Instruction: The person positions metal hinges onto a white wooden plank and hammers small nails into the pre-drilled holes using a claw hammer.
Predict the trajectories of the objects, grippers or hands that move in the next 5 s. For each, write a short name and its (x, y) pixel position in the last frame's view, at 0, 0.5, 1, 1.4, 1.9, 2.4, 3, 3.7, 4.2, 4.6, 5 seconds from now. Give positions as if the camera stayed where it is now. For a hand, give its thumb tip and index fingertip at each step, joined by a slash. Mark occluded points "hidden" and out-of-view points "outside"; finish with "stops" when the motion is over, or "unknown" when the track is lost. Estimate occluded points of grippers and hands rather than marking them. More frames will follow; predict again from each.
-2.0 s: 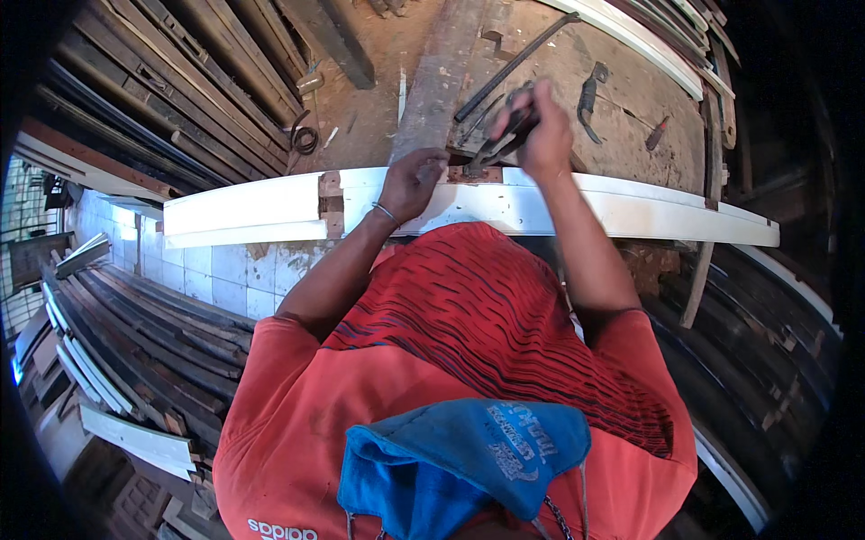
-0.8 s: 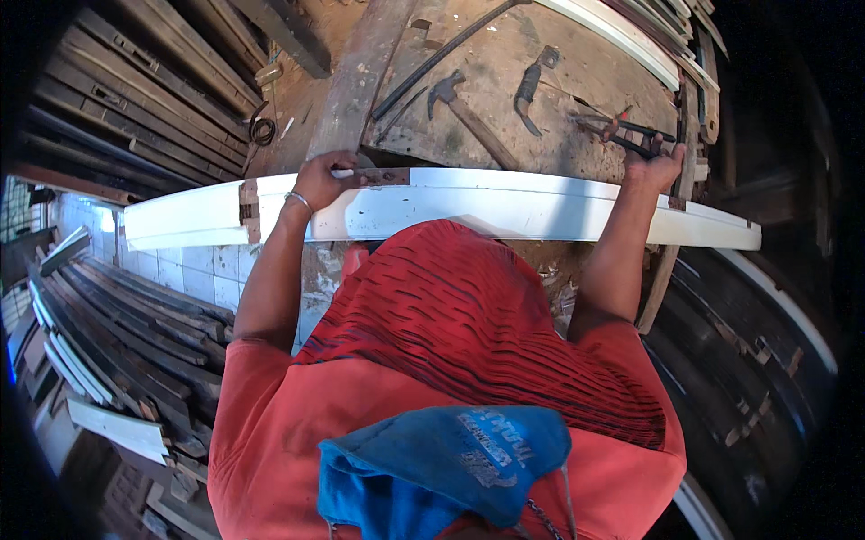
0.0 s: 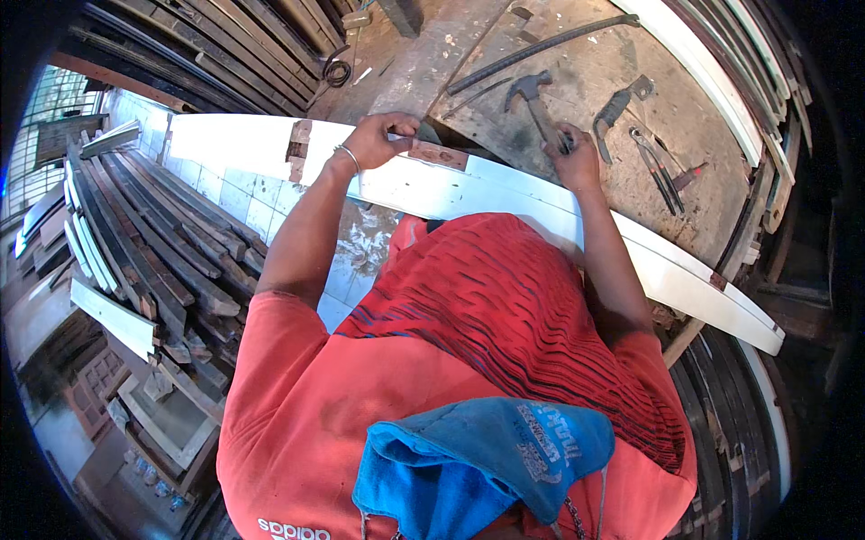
long white wooden plank: (493, 190) (495, 194) (540, 216) (516, 198) (389, 196) (391, 151) (435, 167) (463, 177) (437, 175) (438, 215) (450, 216)
left hand: (411, 139)/(411, 125) (324, 128)/(304, 115) (267, 152)/(249, 165) (271, 154)/(285, 148) (256, 178)/(259, 176) (323, 151)/(305, 110) (309, 114)/(300, 124) (294, 160)/(283, 136) (275, 176)/(251, 147) (294, 201)/(274, 192) (295, 210)/(278, 194)
right hand: (547, 145)/(562, 128) (565, 197)/(576, 193) (633, 271)/(626, 276) (628, 248)/(622, 236) (643, 246)/(640, 241) (652, 184)/(647, 207) (545, 247)/(545, 244) (475, 204)/(502, 203) (473, 202)/(487, 190) (572, 235)/(559, 217) (561, 233)/(543, 216)

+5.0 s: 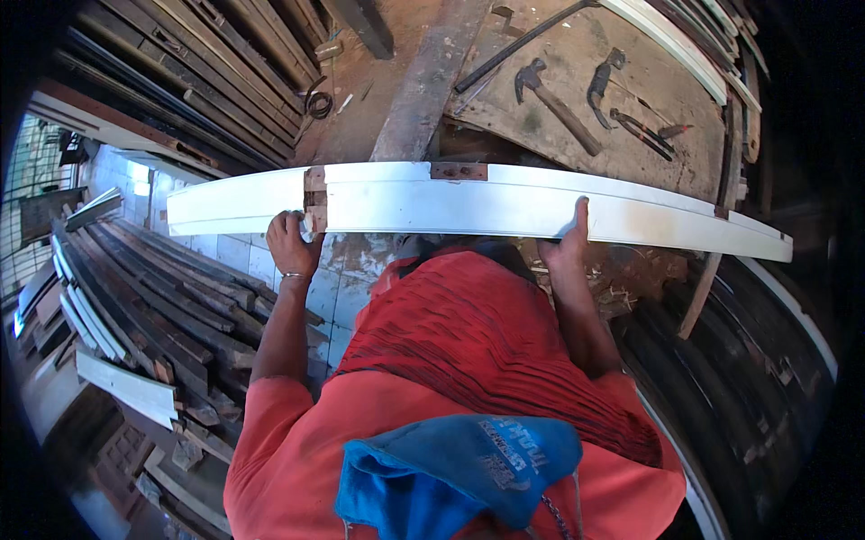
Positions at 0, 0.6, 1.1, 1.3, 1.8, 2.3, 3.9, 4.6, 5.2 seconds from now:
long white wooden plank: (487, 201) (489, 194) (509, 194) (503, 193) (521, 183) (531, 182) (515, 180) stops
long thin metal nail punch: (477, 90) (477, 90) (477, 90) (477, 90) (477, 90) (477, 90) (477, 90) (496, 107) (450, 110)
left hand: (318, 230)/(300, 215) (336, 215)/(314, 200) (355, 190)/(327, 185) (358, 198)/(327, 192) (470, 196)/(459, 168) (479, 192)/(465, 165) (387, 109)/(385, 106) (408, 115)/(403, 112) (420, 108)/(421, 106)
right hand: (586, 198)/(564, 188) (682, 253)/(662, 230) (700, 411)/(705, 367) (751, 301)/(749, 242) (609, 164)/(608, 160) (609, 155)/(609, 150) (500, 87)/(486, 79) (506, 108)/(493, 98) (492, 114)/(492, 123)

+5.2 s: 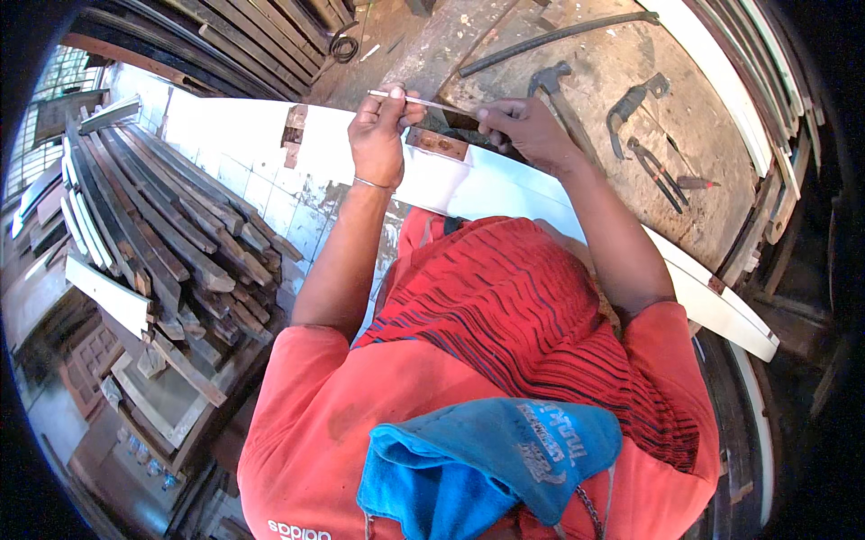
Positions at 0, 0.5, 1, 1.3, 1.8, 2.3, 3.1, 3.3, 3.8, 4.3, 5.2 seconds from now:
claw hammer with wooden handle: (562, 105) (562, 105) (564, 103) (569, 106) (593, 132) (555, 151) (541, 130) (564, 149) (559, 169) (543, 161) (643, 166)
long thin metal nail punch: (422, 103) (416, 155) (377, 126) (401, 123) (378, 121) (381, 131) (385, 123) (385, 143) (391, 125) (396, 135) (403, 139)
left hand: (397, 92)/(402, 88) (394, 126)/(396, 119) (395, 116)/(394, 101) (422, 119)/(428, 107) (433, 122)/(435, 118) (442, 136)/(448, 129) (436, 131)/(438, 125) (434, 138)/(439, 130) (441, 122)/(451, 114) (449, 138)/(457, 140) (455, 146)/(459, 146)
right hand: (479, 111)/(480, 120) (481, 143)/(480, 155) (556, 131)/(578, 115) (565, 137)/(589, 119) (574, 154)/(576, 168) (527, 208)/(519, 218) (517, 168)/(519, 190) (547, 184)/(533, 194) (539, 210)/(529, 210) (519, 217)/(515, 211) (540, 242)/(539, 221)

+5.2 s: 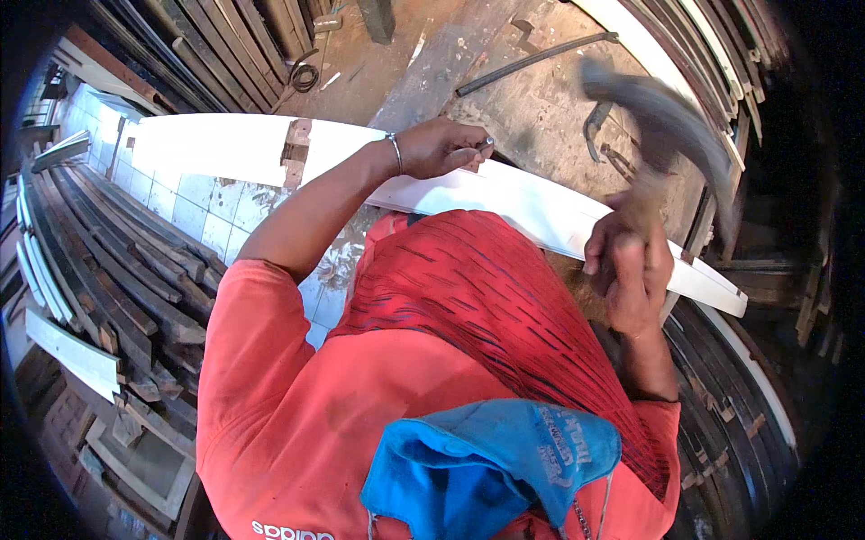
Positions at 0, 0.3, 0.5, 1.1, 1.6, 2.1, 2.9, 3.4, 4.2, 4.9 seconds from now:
claw hammer with wooden handle: (653, 165) (553, 199) (596, 208) (613, 191) (586, 174) (572, 178) (566, 194) (572, 232) (566, 171) (619, 166)
long thin metal nail punch: (485, 144) (477, 139) (503, 151) (442, 130) (388, 116) (401, 137) (364, 133) (387, 136) (407, 135) (435, 137)
left hand: (477, 161)/(478, 162) (491, 150)/(483, 156) (526, 147)/(506, 159) (461, 121)/(465, 120) (387, 97)/(389, 97) (405, 131)/(404, 126) (356, 123)/(357, 115) (383, 130)/(386, 127) (418, 138)/(416, 133) (437, 130)/(438, 125)
right hand: (604, 228)/(588, 214) (562, 225)/(553, 233) (595, 226)/(577, 235) (608, 212)/(590, 214) (571, 201)/(563, 206) (558, 219)/(557, 212) (557, 227)/(562, 225) (556, 253)/(564, 255) (542, 207)/(554, 212) (582, 197)/(586, 203)

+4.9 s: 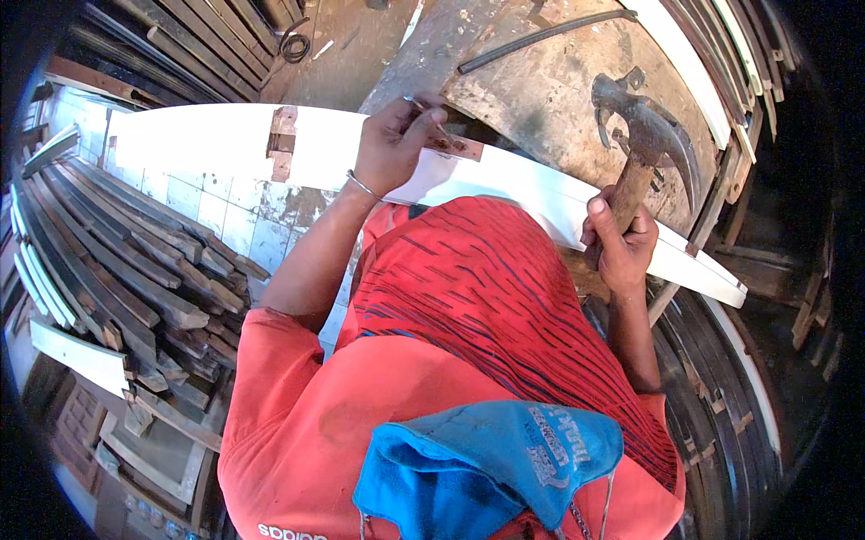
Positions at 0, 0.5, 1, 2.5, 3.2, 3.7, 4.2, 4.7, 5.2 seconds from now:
claw hammer with wooden handle: (637, 171) (588, 164) (643, 119) (720, 218) (566, 145) (598, 173) (631, 207) (528, 184) (590, 185)
long thin metal nail punch: (432, 123) (456, 119) (469, 120) (482, 126) (454, 112) (468, 115) (481, 135) (475, 129) (469, 124)
left hand: (435, 116)/(436, 109) (465, 133)/(468, 124) (472, 135)/(471, 126) (483, 142)/(481, 127) (461, 128)/(459, 118) (468, 126)/(474, 117) (476, 148)/(477, 143) (465, 145)/(474, 140) (476, 105)/(461, 132)
right hand: (593, 203)/(596, 206) (583, 227)/(580, 206) (593, 206)/(589, 186) (632, 254)/(620, 217) (562, 201)/(562, 213) (585, 219)/(574, 225) (588, 262)/(586, 233) (551, 244)/(552, 230) (586, 208)/(578, 228)

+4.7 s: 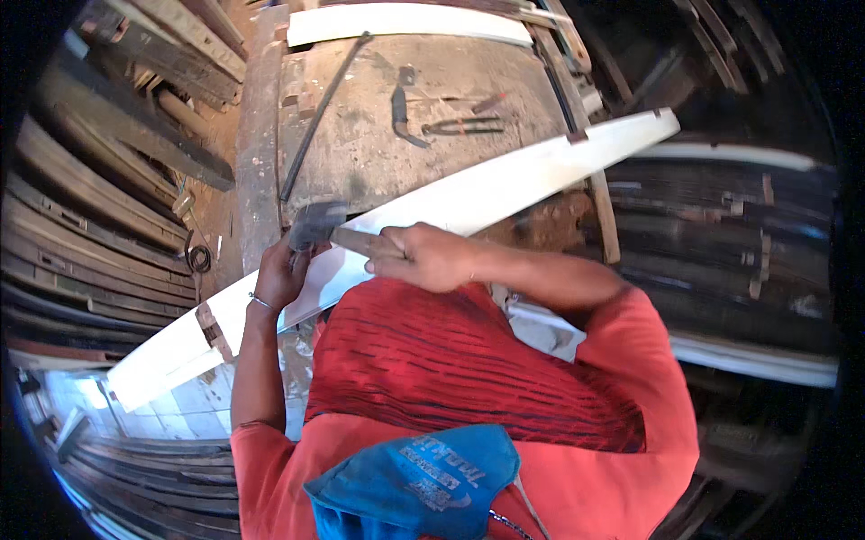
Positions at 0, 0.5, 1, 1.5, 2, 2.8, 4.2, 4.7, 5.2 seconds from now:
long white wooden plank: (406, 220) (406, 220) (436, 214) (461, 208) (479, 197) (388, 235) (372, 250) (416, 228) (499, 184)
claw hammer with wooden handle: (349, 238) (419, 187) (477, 148) (468, 130) stops
long thin metal nail punch: (307, 232) (301, 232) (358, 200) (457, 180) (550, 163) (583, 172) (466, 235) (536, 169) (488, 169)
left hand: (308, 248)/(310, 239) (290, 218)/(305, 241) (373, 185)/(366, 201) (452, 164)/(453, 171) (488, 185)/(476, 174) (465, 227)/(468, 179) (350, 283)/(331, 232) (422, 213)/(409, 186) (474, 164)/(464, 167)
right hand: (371, 264)/(388, 250) (417, 208)/(432, 225) (499, 169)/(501, 161) (492, 142)/(482, 131) (555, 164)/(556, 168) (572, 159)/(554, 167) (465, 242)/(461, 259) (537, 184)/(532, 177) (513, 170)/(500, 165)

